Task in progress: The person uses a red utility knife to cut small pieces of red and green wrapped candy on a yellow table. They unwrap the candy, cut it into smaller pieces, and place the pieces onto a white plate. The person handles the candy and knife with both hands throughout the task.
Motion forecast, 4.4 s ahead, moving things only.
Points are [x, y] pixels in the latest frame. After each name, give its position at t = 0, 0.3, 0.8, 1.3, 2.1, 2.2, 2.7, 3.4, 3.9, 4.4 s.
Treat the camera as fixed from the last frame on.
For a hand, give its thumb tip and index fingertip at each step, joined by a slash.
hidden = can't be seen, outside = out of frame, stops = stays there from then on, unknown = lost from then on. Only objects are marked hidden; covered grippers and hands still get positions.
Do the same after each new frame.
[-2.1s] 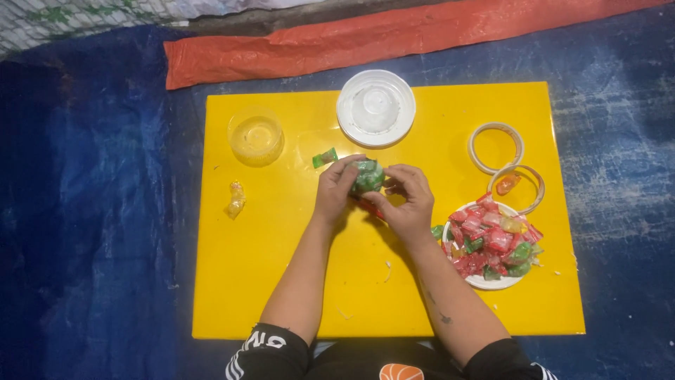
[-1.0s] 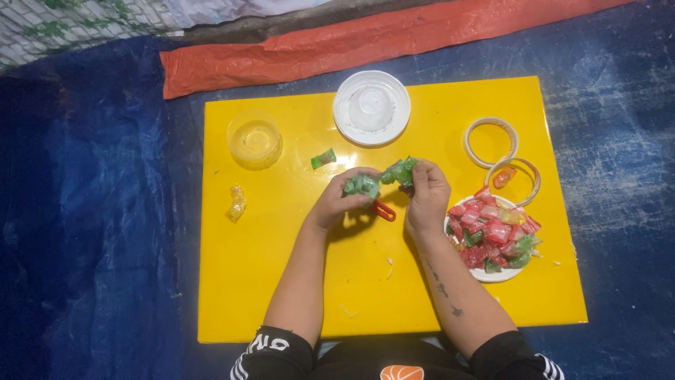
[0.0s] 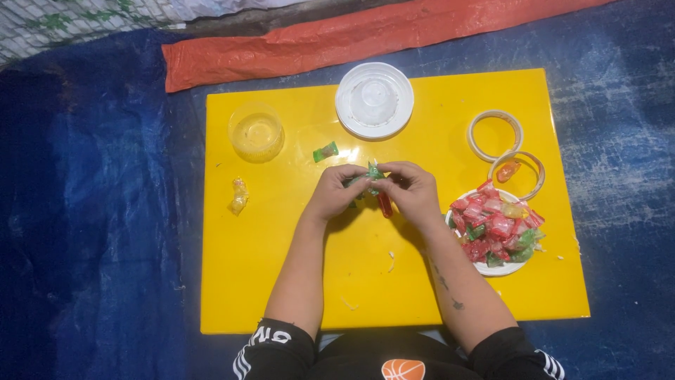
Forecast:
bunch of green wrapped candies: [369, 179] [368, 187] [365, 193] [363, 199] [363, 196] [356, 193] [366, 173] [375, 180] [371, 175] [369, 178]
left hand: [371, 179]/[377, 176] [373, 182]/[378, 181] [371, 186]/[373, 185] [373, 190]/[377, 188] [367, 183]/[375, 181] [358, 179]/[367, 173] [373, 186]/[376, 158] [379, 186]/[388, 162] [370, 187]/[367, 145] [372, 181]/[367, 140]
right hand: [371, 187]/[373, 168] [381, 179]/[374, 172] [380, 178]/[374, 177] [378, 181]/[375, 181] [396, 173]/[387, 173] [412, 167]/[404, 169] [400, 168]/[391, 166] [380, 176]/[378, 168] [374, 179]/[377, 162] [382, 170]/[376, 165]

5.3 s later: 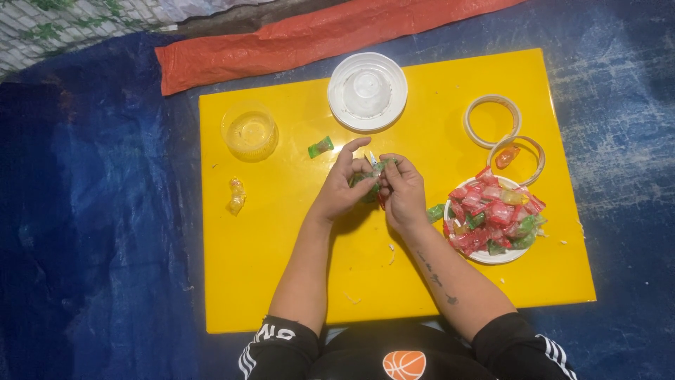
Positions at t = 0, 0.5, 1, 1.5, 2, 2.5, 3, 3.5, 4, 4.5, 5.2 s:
bunch of green wrapped candies: [367, 182] [364, 183] [356, 171] [360, 174] [361, 168] [356, 173] stops
left hand: [376, 182]/[372, 138] [377, 171]/[379, 167] [367, 166]/[373, 168] [373, 170]/[376, 171] [366, 166]/[369, 164] [370, 169]/[371, 168] [374, 177]/[374, 177] [375, 168]/[368, 174] [376, 164]/[367, 149] [376, 169]/[380, 163] [369, 164]/[373, 169]
right hand: [388, 159]/[381, 158] [387, 163]/[380, 156] [377, 164]/[372, 154] [382, 158]/[374, 162] [375, 161]/[374, 157] [384, 154]/[371, 156] [389, 154]/[379, 161] [397, 155]/[384, 159] [399, 152]/[384, 157] [392, 154]/[384, 149] [389, 156]/[379, 161]

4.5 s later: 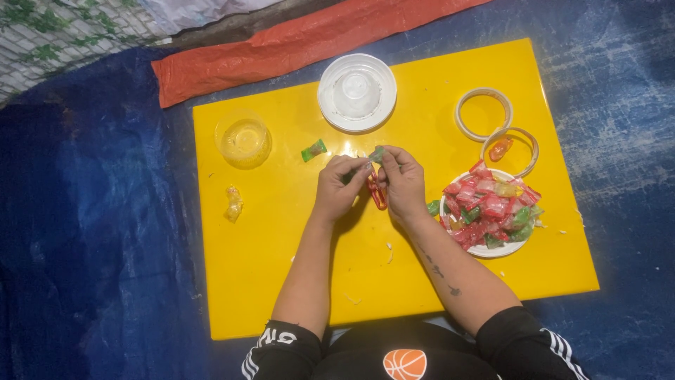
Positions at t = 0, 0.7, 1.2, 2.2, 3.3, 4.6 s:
bunch of green wrapped candies: [348, 175] [345, 175] [348, 180] [379, 154] [362, 163] [353, 177]
green wrapped candy: [377, 155] [373, 163] [413, 145] hidden [502, 198] [502, 198]
left hand: [369, 168]/[372, 163] [362, 164]/[365, 169] [356, 163]/[360, 168] [382, 162]/[380, 128] [366, 159]/[364, 143] [360, 171]/[344, 129]
right hand: [384, 153]/[376, 149] [381, 155]/[372, 160] [421, 141]/[416, 139] [544, 186]/[542, 169] [492, 236]/[575, 203] [371, 155]/[360, 162]

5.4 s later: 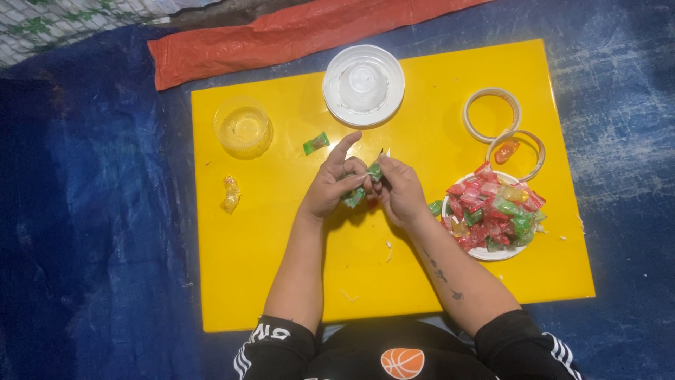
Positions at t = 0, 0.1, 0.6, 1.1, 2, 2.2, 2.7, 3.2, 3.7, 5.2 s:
bunch of green wrapped candies: [356, 190] [354, 188] [362, 184] [352, 192] [344, 180] [342, 170] [347, 171] [345, 169] [329, 166] [348, 180]
green wrapped candy: [376, 171] [378, 168] [382, 159] [385, 151] [377, 148] [376, 147] [374, 148] [365, 154] [361, 159] [355, 160]
left hand: [366, 180]/[359, 133] [364, 172]/[357, 130] [368, 169]/[362, 129] [363, 176]/[355, 140] [345, 147]/[347, 143] [358, 156]/[358, 150] [366, 155]/[365, 147] [355, 155]/[358, 154] [340, 152]/[340, 149] [346, 146]/[350, 152]
right hand: [381, 156]/[373, 173] [385, 154]/[372, 168] [375, 158]/[371, 158] [391, 144]/[387, 143] [381, 150]/[378, 134] [379, 156]/[382, 133] [375, 155]/[376, 136] [364, 163]/[364, 146] [357, 169]/[357, 155] [352, 171]/[354, 159]

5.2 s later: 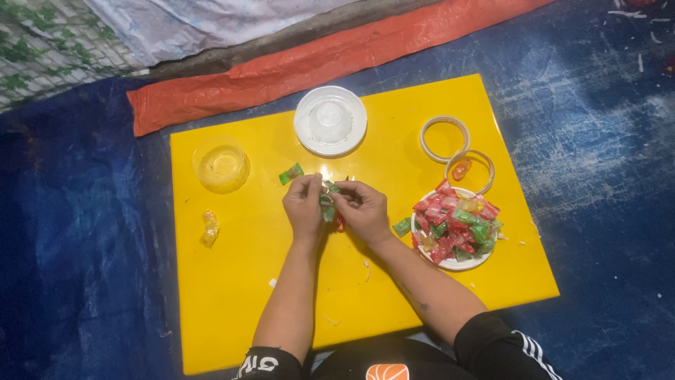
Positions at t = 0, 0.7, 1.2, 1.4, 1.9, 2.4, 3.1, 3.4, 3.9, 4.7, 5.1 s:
bunch of green wrapped candies: [326, 207] [301, 198] [303, 203] [304, 204] [304, 208] [306, 206] [307, 189] [325, 189] [337, 184] [333, 186] [327, 193]
green wrapped candy: [331, 188] [359, 235] [526, 215] [471, 227] [466, 226] [470, 236] [449, 233] stops
left hand: [322, 175]/[326, 181] [275, 167]/[291, 168] [290, 170]/[295, 171] [286, 170]/[298, 178] [293, 175]/[301, 177] [284, 174]/[301, 179] [293, 178]/[301, 163] [290, 190]/[300, 171] [306, 182]/[313, 179] [318, 191]/[324, 178] [300, 184]/[313, 185]
right hand: [329, 198]/[330, 187] [357, 243]/[363, 227] [525, 218]/[536, 217] [476, 234]/[483, 230] [482, 229]/[482, 213] [474, 238]/[475, 225] [306, 212]/[321, 177] [325, 199]/[333, 178] [338, 199]/[342, 178] [329, 203]/[344, 171] [321, 208]/[335, 197]

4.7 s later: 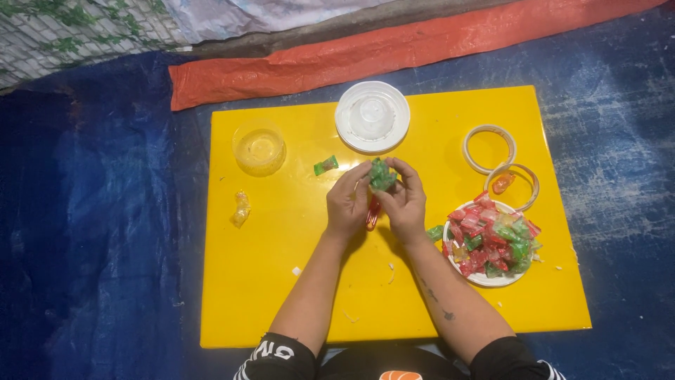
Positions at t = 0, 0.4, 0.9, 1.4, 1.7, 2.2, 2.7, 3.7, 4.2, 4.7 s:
bunch of green wrapped candies: [381, 176] [372, 182] [382, 169] [367, 175] [370, 177] [367, 183] [364, 186] [354, 188] [355, 183] [355, 190]
left hand: [366, 178]/[373, 167] [348, 170]/[359, 172] [384, 184]/[376, 166] [378, 191]/[370, 168] [381, 193]/[374, 173] [381, 200]/[370, 178] [369, 200]/[362, 176] [338, 193]/[349, 169] [377, 195]/[359, 167] [372, 202]/[362, 168]
right hand: [373, 193]/[392, 162] [364, 196]/[380, 187] [391, 182]/[383, 176] [381, 188]/[381, 181] [375, 187]/[384, 176] [389, 181]/[384, 185] [387, 183]/[384, 187] [399, 179]/[393, 184] [402, 173]/[395, 176] [393, 179]/[389, 188]

